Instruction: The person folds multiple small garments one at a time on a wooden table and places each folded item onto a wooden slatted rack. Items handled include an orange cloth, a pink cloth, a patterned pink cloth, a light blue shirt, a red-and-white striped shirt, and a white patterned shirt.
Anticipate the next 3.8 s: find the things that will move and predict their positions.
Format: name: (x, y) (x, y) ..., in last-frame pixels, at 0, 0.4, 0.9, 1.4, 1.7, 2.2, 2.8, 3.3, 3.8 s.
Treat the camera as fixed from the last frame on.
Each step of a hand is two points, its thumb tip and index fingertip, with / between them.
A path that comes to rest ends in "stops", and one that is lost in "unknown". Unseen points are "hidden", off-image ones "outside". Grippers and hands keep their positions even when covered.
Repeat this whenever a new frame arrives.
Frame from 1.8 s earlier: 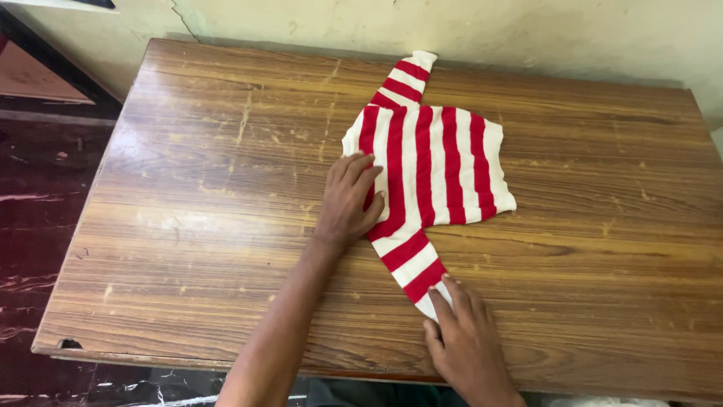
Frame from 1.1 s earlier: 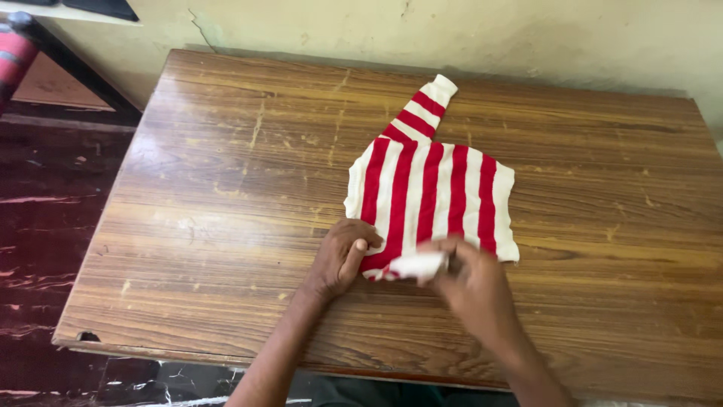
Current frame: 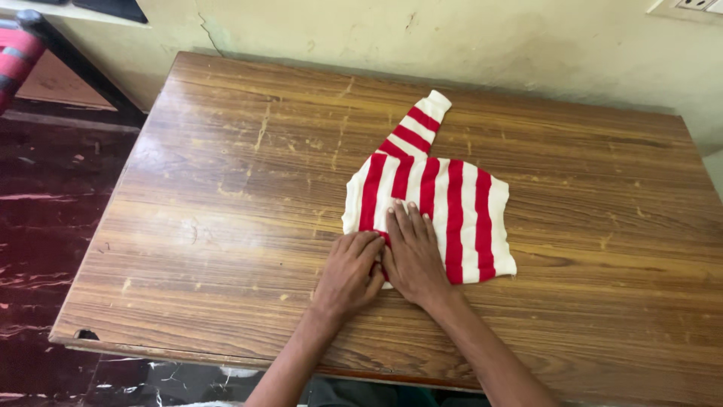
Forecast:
left hand: (377, 265)/(381, 234) (377, 273)/(377, 235) (400, 231)/(400, 201) (403, 222)/(389, 190) (395, 218)/(382, 186) (373, 205)/(368, 174) (386, 214)/(385, 188) (385, 214)/(385, 191) (382, 208)/(381, 190)
right hand: (384, 244)/(394, 208) (380, 241)/(394, 203) (422, 161)/(434, 142) (425, 129)/(432, 125) (431, 125)/(435, 117) (403, 227)/(401, 199) (382, 308)/(401, 267) (477, 272)/(503, 256) (483, 252)/(492, 245)

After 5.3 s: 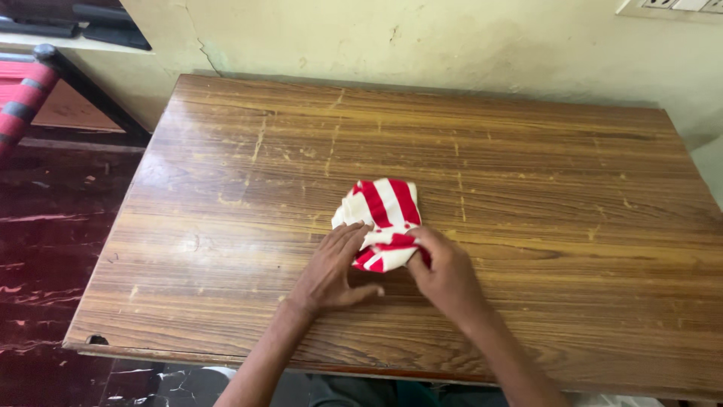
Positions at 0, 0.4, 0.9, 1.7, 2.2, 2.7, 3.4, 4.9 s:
red-and-white striped shirt: (382, 222) (417, 264) (421, 265) (425, 271) (427, 275) (474, 300) (556, 331) outside
left hand: (371, 280)/(368, 228) (384, 232)/(385, 218) (400, 285)/(395, 247) (408, 290)/(397, 248) (385, 290)/(342, 253) (413, 305)/(388, 277) (474, 328)/(456, 296) outside
right hand: (411, 254)/(406, 239) (490, 237)/(475, 231) (405, 275)/(412, 242) (437, 269)/(458, 236) (453, 268)/(474, 258) (499, 289)/(510, 280) (568, 324)/(576, 321) outside

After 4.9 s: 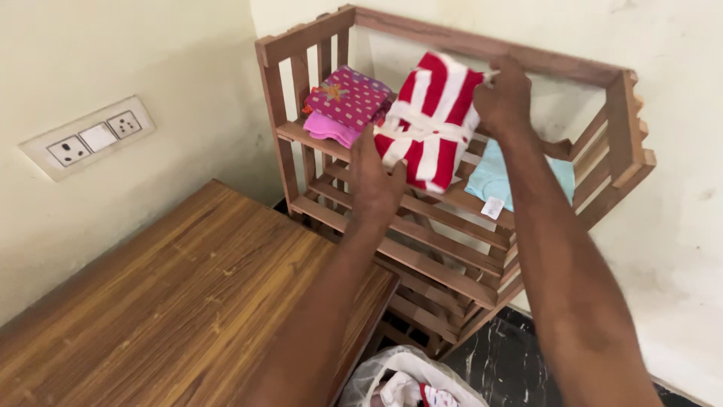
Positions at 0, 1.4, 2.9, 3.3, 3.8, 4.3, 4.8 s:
red-and-white striped shirt: (432, 122) hidden hidden (376, 222) hidden hidden hidden
white patterned shirt with red trim: (438, 397) outside outside outside outside outside outside
left hand: (402, 161)/(374, 126) outside outside outside outside outside outside
right hand: (475, 85)/(489, 61) outside outside outside/(304, 394) outside outside outside

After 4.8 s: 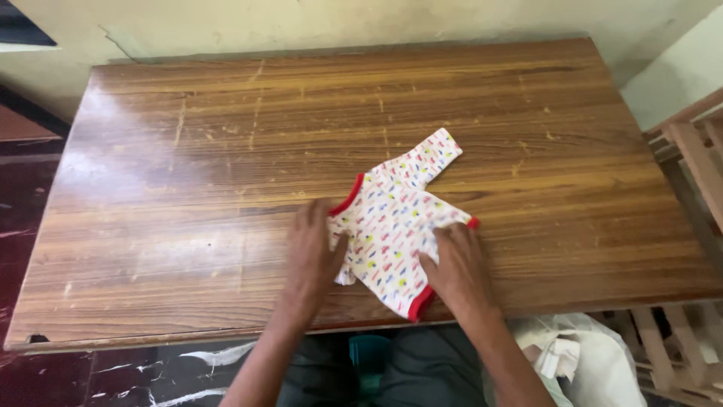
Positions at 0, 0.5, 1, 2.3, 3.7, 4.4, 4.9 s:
white patterned shirt with red trim: (395, 232) (408, 216) (412, 218) (397, 218) (383, 171) (377, 174) (375, 174)
left hand: (350, 237)/(336, 211) (355, 253)/(349, 237) (366, 254)/(362, 242) (345, 242)/(349, 228) (365, 153)/(349, 122) (340, 200)/(342, 189) (340, 200)/(341, 190)
right hand: (423, 252)/(435, 224) (436, 339)/(425, 310) (409, 345)/(430, 271) (380, 286)/(384, 270) (405, 189)/(420, 163) (390, 294)/(388, 281) (391, 290)/(386, 277)

